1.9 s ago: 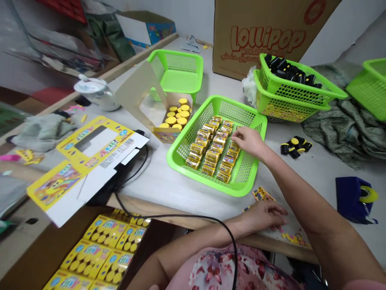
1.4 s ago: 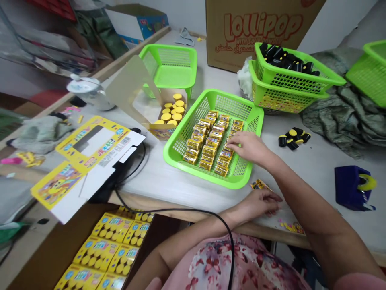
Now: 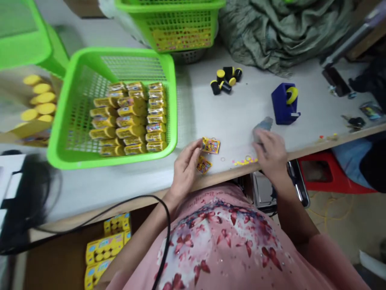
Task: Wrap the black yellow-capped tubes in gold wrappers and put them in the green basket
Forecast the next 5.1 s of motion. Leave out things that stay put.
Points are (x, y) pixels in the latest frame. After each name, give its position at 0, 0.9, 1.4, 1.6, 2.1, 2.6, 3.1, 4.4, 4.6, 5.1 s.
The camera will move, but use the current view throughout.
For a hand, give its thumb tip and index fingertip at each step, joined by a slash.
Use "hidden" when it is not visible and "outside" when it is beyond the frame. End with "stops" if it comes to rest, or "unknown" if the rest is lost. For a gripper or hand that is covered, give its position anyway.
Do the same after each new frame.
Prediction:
black yellow-capped tube: (215, 87) (215, 87) (215, 87) (211, 84) (218, 103) (230, 130) (231, 135) (224, 169) (221, 163) (223, 166)
gold printed wrapper: (204, 165) (201, 160) (209, 146) (209, 146) (211, 147) (211, 152) (213, 152) (211, 151) (212, 147) (212, 153)
left hand: (201, 150)/(203, 141) (201, 158)/(205, 168) (211, 147)/(212, 148) (207, 144)/(209, 149) (210, 148)/(211, 149) (210, 148)/(210, 155) (210, 148)/(211, 152) (213, 148)/(215, 153) (206, 142)/(213, 147) (213, 150)/(215, 153)
right hand: (253, 144)/(250, 134) (209, 159)/(204, 150) (211, 110)/(214, 106) (208, 88)/(210, 82) (218, 93)/(213, 91) (235, 123)/(232, 127) (236, 130)/(231, 131) (223, 171)/(217, 162) (222, 165)/(217, 156) (224, 172)/(215, 163)

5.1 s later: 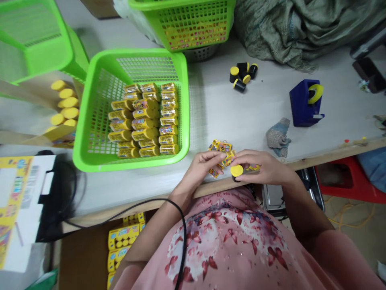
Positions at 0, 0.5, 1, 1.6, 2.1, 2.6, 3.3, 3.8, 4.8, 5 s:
black yellow-capped tube: (237, 172) (250, 147) (240, 146) (230, 147) (221, 150) (220, 152) (219, 155) (214, 153) (116, 90) hidden
gold printed wrapper: (226, 158) (227, 158) (228, 155) (218, 153) (218, 153) (219, 153) (221, 155) (216, 152) (121, 91) hidden
left hand: (227, 155)/(228, 157) (226, 159)/(221, 155) (227, 158)/(223, 154) (228, 158)/(224, 148) (222, 152)/(223, 148) (228, 159)/(223, 149) (223, 151)/(227, 152) (226, 153)/(220, 146) (224, 169)/(230, 153) (223, 162)/(225, 152)
right hand: (237, 180)/(229, 169) (255, 145)/(248, 139) (243, 143)/(242, 140) (231, 147)/(235, 143) (228, 152)/(223, 141) (226, 148)/(229, 140) (223, 160)/(223, 143) (220, 159)/(214, 142) (121, 96)/(119, 91) (137, 84)/(137, 84)

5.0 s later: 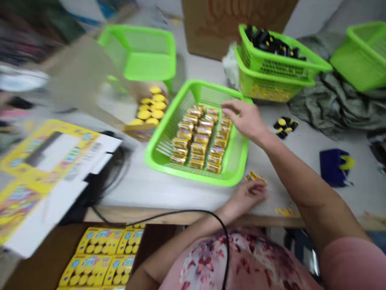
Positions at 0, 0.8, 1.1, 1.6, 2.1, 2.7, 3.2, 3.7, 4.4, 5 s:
black yellow-capped tube: (281, 134) (281, 134) (281, 134) (281, 134) (282, 142) (287, 182) (278, 181) (271, 179) (273, 191) (269, 190)
gold printed wrapper: hidden (249, 200) (250, 199) (266, 191) (269, 185) (270, 190) (269, 189) (262, 184) (263, 196) (266, 193)
left hand: (274, 200)/(268, 189) (245, 175)/(248, 169) (257, 177)/(252, 180) (269, 191)/(262, 193) (270, 188)/(264, 187) (272, 193)/(265, 186) (276, 191)/(265, 186) (273, 189)/(265, 183) (276, 200)/(268, 192) (276, 194)/(270, 193)
right hand: (223, 114)/(220, 113) (270, 201)/(265, 197) (260, 199)/(255, 198) (280, 162)/(279, 156) (278, 143)/(280, 136) (296, 182)/(286, 175) (282, 183)/(279, 175) (274, 182)/(273, 175) (279, 194)/(278, 188) (277, 194)/(273, 186)

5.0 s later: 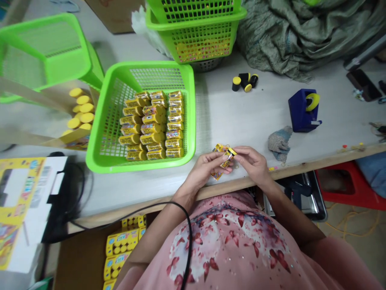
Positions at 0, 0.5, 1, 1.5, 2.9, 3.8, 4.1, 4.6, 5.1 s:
black yellow-capped tube: (228, 156) (226, 152) (225, 157) (220, 155) hidden hidden hidden hidden hidden
gold printed wrapper: hidden hidden hidden hidden (216, 169) (216, 169) (216, 170) (215, 171) (227, 158)
left hand: (231, 157)/(232, 158) (233, 159)/(226, 151) (228, 155)/(231, 157) (228, 157)/(225, 152) (211, 148)/(211, 140) (209, 146)/(212, 144) (215, 146)/(216, 149) (217, 147)/(219, 150) (229, 157)/(228, 165)
right hand: (237, 157)/(233, 150) (227, 159)/(234, 142) (225, 165)/(229, 146) (224, 164)/(218, 149) (227, 142)/(230, 143) (219, 170)/(217, 168) (222, 170)/(219, 169) (219, 172)/(215, 172) (235, 158)/(228, 151)

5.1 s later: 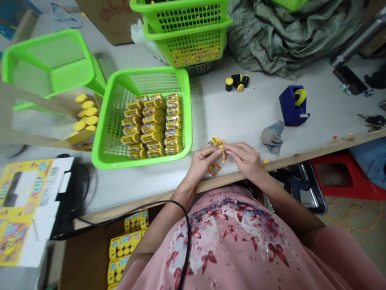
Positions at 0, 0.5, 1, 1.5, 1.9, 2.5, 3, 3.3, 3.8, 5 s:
black yellow-capped tube: (239, 85) (239, 85) (240, 86) (235, 139) (230, 143) (222, 143) (224, 144) (220, 148) (216, 175) (221, 147)
gold printed wrapper: (222, 151) (222, 155) (220, 148) (223, 149) (220, 149) (212, 148) (213, 148) (215, 150) (215, 175) (219, 148)
left hand: (223, 151)/(223, 158) (222, 152)/(220, 155) (220, 149)/(217, 151) (222, 153)/(218, 150) (223, 152)/(219, 148) (222, 151)/(218, 145) (222, 151)/(218, 146) (224, 153)/(219, 149) (220, 147)/(216, 143) (225, 149)/(220, 143)
right hand: (230, 151)/(223, 146) (226, 141)/(224, 136) (238, 91)/(237, 83) (241, 135)/(235, 131) (233, 143)/(230, 137) (226, 148)/(226, 138) (229, 146)/(231, 143) (225, 152)/(225, 151) (220, 148)/(213, 144) (220, 159)/(226, 136)

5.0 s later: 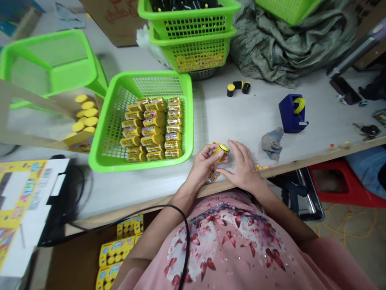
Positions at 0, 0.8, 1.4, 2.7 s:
black yellow-capped tube: (221, 151) (224, 162) (219, 159) hidden
gold printed wrapper: (220, 153) (224, 162) (219, 159) hidden
left hand: (225, 154)/(220, 148) (226, 158)/(226, 157) (228, 167)/(221, 140) (231, 166)/(234, 163)
right hand: (220, 164)/(227, 141) (225, 166)/(223, 147) (231, 160)/(216, 155) (179, 120)/(174, 115)

